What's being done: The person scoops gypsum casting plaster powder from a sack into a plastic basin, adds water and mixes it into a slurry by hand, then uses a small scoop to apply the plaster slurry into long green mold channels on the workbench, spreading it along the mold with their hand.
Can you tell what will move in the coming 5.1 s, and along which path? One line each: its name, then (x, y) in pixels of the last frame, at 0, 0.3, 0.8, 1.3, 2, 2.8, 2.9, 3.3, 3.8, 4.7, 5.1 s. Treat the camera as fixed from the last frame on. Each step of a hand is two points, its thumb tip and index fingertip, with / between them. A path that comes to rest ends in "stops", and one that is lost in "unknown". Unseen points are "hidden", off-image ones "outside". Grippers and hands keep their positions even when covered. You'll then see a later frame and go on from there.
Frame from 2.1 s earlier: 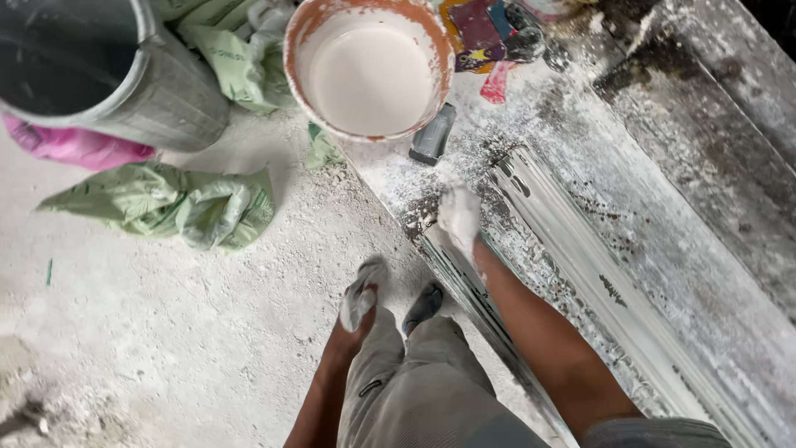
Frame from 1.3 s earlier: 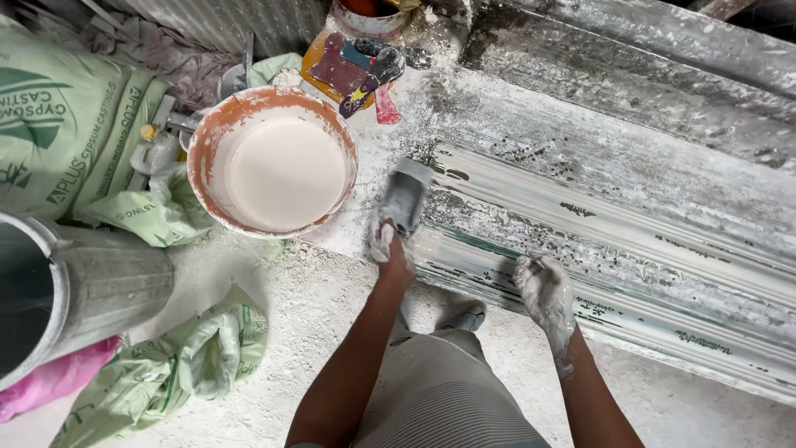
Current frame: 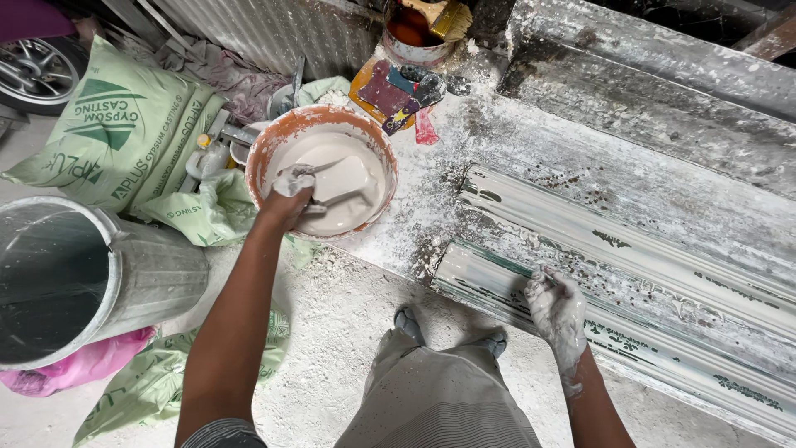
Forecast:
small gray scoop with black handle: (336, 182) (334, 162) (443, 157) (456, 180) (464, 184) (622, 234) (649, 245) outside outside outside outside
left hand: (315, 183)/(315, 172) (300, 158)/(303, 153) (402, 159)/(407, 157) (431, 181)/(426, 174) (441, 189)/(429, 167) (595, 229)/(593, 208) (622, 236)/(618, 216) (784, 291)/(787, 271) outside outside outside
right hand: (557, 273)/(548, 269) (579, 278)/(571, 273) (644, 304)/(638, 297) (679, 330)/(669, 323) (669, 330)/(661, 320) (764, 444)/(751, 426) outside/(780, 447) outside outside outside outside

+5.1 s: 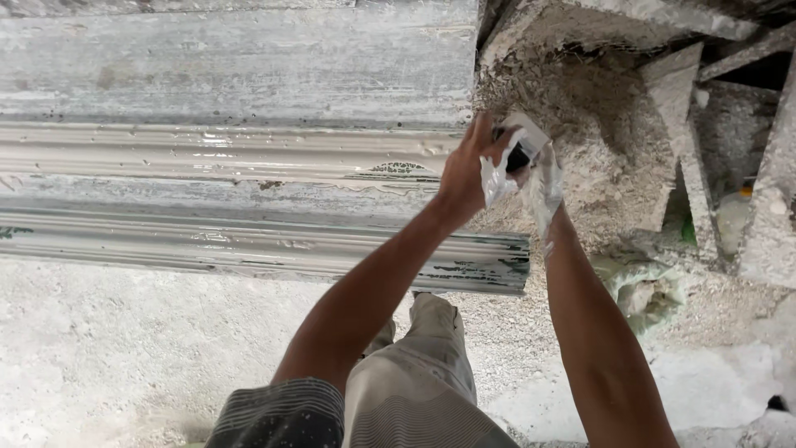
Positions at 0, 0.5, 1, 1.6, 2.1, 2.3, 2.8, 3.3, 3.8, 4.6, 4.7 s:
small gray scoop with black handle: (524, 141) (485, 144) (270, 136) outside outside outside outside outside outside outside outside
left hand: (526, 169)/(516, 131) (486, 154)/(464, 134) (303, 162)/(270, 134) outside outside outside outside outside outside outside outside
right hand: (552, 135)/(524, 121) (532, 142)/(528, 153) (427, 67)/(419, 97) (100, 112)/(102, 116) outside outside outside outside outside outside outside

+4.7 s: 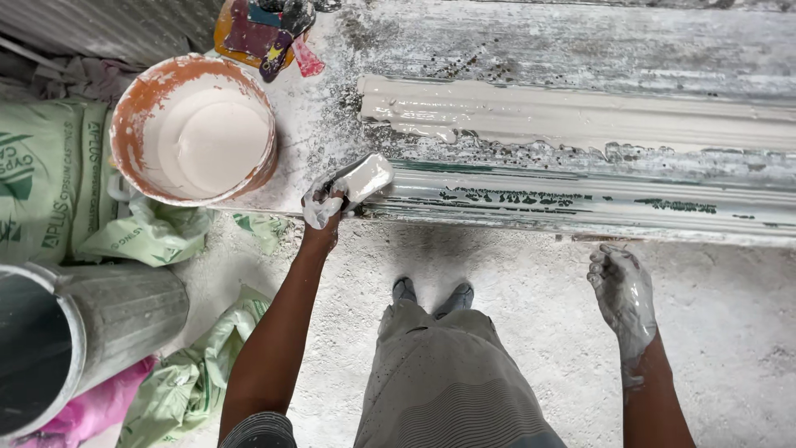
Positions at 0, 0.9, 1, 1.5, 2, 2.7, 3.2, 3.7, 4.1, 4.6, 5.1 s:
small gray scoop with black handle: (362, 180) (498, 174) (538, 176) (795, 190) outside outside outside outside outside outside outside
left hand: (341, 185)/(338, 178) (483, 171)/(471, 159) (520, 169)/(515, 155) (790, 185)/(788, 163) outside outside outside outside outside outside outside
right hand: (613, 252)/(606, 247) (695, 323)/(686, 315) (721, 328)/(713, 319) outside outside outside outside outside outside outside outside

